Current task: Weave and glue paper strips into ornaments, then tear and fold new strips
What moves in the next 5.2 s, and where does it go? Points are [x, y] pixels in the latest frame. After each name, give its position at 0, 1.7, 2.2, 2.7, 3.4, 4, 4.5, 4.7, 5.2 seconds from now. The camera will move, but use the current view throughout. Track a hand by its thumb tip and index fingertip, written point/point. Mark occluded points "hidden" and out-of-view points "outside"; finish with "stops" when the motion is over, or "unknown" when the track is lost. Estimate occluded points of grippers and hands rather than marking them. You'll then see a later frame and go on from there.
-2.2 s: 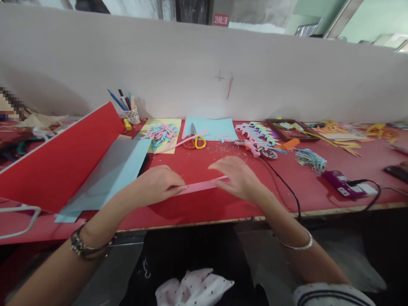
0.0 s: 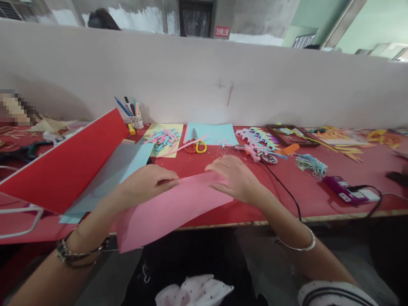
pink paper sheet: [175, 207] [171, 207] [173, 208] [198, 205] [187, 178] [187, 187] [189, 195] stops
left hand: [178, 181]/[164, 193] [160, 175]/[157, 185] [183, 181]/[178, 186] [135, 181]/[130, 193] [172, 180]/[159, 154] [196, 216]/[204, 213] [196, 206]/[199, 192] [197, 201]/[199, 183] [197, 200]/[199, 183]
right hand: [212, 177]/[211, 175] [243, 177]/[244, 182] [197, 184]/[197, 187] [217, 179]/[220, 187] [220, 166]/[217, 172] [199, 174]/[199, 169] [203, 192]/[198, 180] [206, 200]/[201, 185] [218, 233]/[210, 206]

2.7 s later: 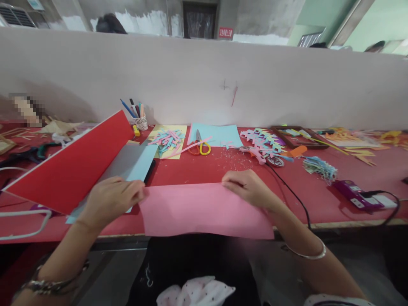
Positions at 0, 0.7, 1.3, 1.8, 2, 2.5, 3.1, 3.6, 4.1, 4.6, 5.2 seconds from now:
pink paper sheet: [203, 210] [191, 181] [191, 190] [193, 198] [195, 199] [193, 198] [193, 197] [197, 207] [210, 214] [216, 219] [215, 217]
left hand: [139, 184]/[134, 196] [176, 183]/[163, 156] [200, 219]/[208, 217] [200, 209]/[203, 195] [201, 204]/[202, 186] [201, 203]/[202, 185] [201, 204]/[201, 185] [192, 214]/[192, 198] [196, 215]/[187, 197] [182, 204]/[179, 198] [178, 206]/[176, 200]
right hand: [222, 183]/[225, 191] [225, 169]/[222, 175] [203, 176]/[202, 171] [207, 195]/[202, 182] [210, 203]/[205, 188] [223, 237]/[214, 209] [228, 234]/[217, 228] [219, 201]/[212, 198] [196, 198]/[195, 187] [178, 187]/[180, 184] [182, 195]/[178, 185]

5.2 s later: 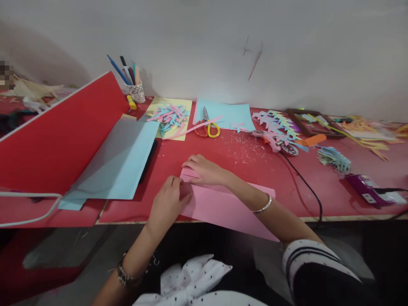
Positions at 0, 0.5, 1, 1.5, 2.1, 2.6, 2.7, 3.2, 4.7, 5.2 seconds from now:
pink paper sheet: [224, 207] [224, 205] [224, 204] [225, 204] [225, 203] [224, 203] [224, 203] [216, 208] [207, 202] [203, 202]
pink paper strip: hidden hidden hidden hidden [219, 179] [220, 175] [217, 176] [205, 175] [216, 169] [217, 170]
left hand: [185, 193]/[182, 186] [184, 191]/[183, 184] [185, 183]/[182, 174] [188, 179]/[182, 167] [186, 181]/[191, 171] [186, 181]/[192, 170] [186, 181]/[193, 170] [190, 185]/[197, 178] [200, 194]/[194, 175] [196, 195]/[189, 176]
right hand: [188, 181]/[184, 170] [187, 178]/[185, 171] [184, 165]/[192, 170] [185, 163]/[192, 168] [192, 168]/[203, 170] [203, 162]/[211, 166] [203, 165]/[211, 167] [202, 173]/[208, 180] [215, 167]/[221, 175] [218, 176]/[224, 184]

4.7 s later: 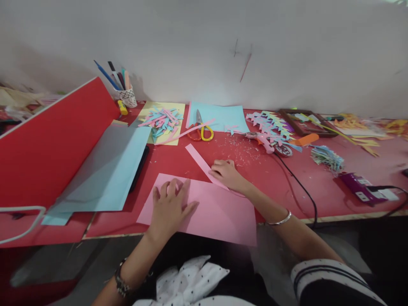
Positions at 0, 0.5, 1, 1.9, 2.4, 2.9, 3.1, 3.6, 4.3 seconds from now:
pink paper sheet: [201, 208] [197, 209] [195, 208] [193, 208] [193, 208] [193, 207] [192, 208] [190, 210] [169, 168]
pink paper strip: [210, 173] [211, 175] [216, 168] [216, 167] [217, 166] [216, 164] [216, 165] [219, 157] [227, 162]
left hand: [194, 200]/[187, 181] [190, 202]/[183, 182] [188, 202]/[181, 183] [187, 202]/[180, 183] [187, 202]/[180, 183] [186, 202]/[179, 183] [185, 202]/[178, 184] [184, 206]/[178, 186] [106, 194]/[119, 173]
right hand: [209, 172]/[215, 180] [212, 180]/[218, 188] [214, 181]/[222, 182] [221, 178]/[227, 186] [227, 185]/[231, 188] [229, 178]/[233, 184] [229, 177]/[234, 184] [231, 169]/[239, 176] [233, 168]/[242, 175]

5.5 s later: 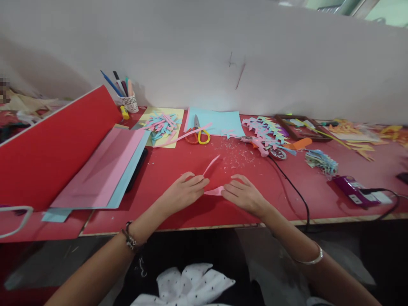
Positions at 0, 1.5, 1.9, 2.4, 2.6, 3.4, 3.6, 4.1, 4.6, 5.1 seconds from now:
pink paper strip: [210, 190] [204, 191] [200, 191] [201, 192] [201, 192] [204, 191] [205, 191] [206, 191] [208, 190] [212, 189]
left hand: [200, 189]/[199, 192] [178, 195]/[175, 199] [178, 194]/[172, 200] [175, 195]/[168, 199] [172, 195]/[169, 198] [169, 195]/[165, 200] [169, 195]/[165, 201] [169, 196]/[165, 200] [166, 195]/[165, 195] [182, 215]/[182, 202]
right hand: [226, 191]/[223, 196] [189, 192]/[194, 197] [189, 191]/[195, 196] [190, 190]/[195, 197] [190, 191]/[191, 196] [182, 194]/[187, 200] stops

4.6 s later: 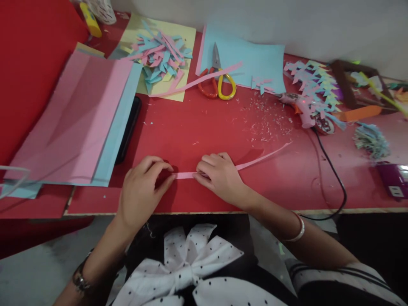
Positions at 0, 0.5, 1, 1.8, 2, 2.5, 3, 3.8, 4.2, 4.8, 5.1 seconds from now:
pink paper strip: [229, 169] [235, 168] [230, 171] [231, 173] [230, 172] [231, 172] [221, 174] [216, 175] stops
left hand: [173, 172]/[171, 170] [196, 198]/[194, 180] [207, 207]/[197, 177] [207, 210]/[202, 175] [208, 209]/[201, 175] [208, 207]/[201, 175] [204, 182]/[204, 173] [206, 176]/[192, 178] [185, 174]/[176, 178] [166, 173]/[167, 172] [164, 176]/[171, 167]
right hand: [194, 172]/[200, 177] [195, 172]/[202, 175] [225, 169]/[229, 173] [238, 169]/[241, 174] [248, 169]/[250, 174] [269, 167]/[268, 172] [231, 178]/[227, 179] [220, 169]/[222, 175] [222, 169]/[224, 176] [228, 169]/[229, 176] [242, 168]/[244, 175]

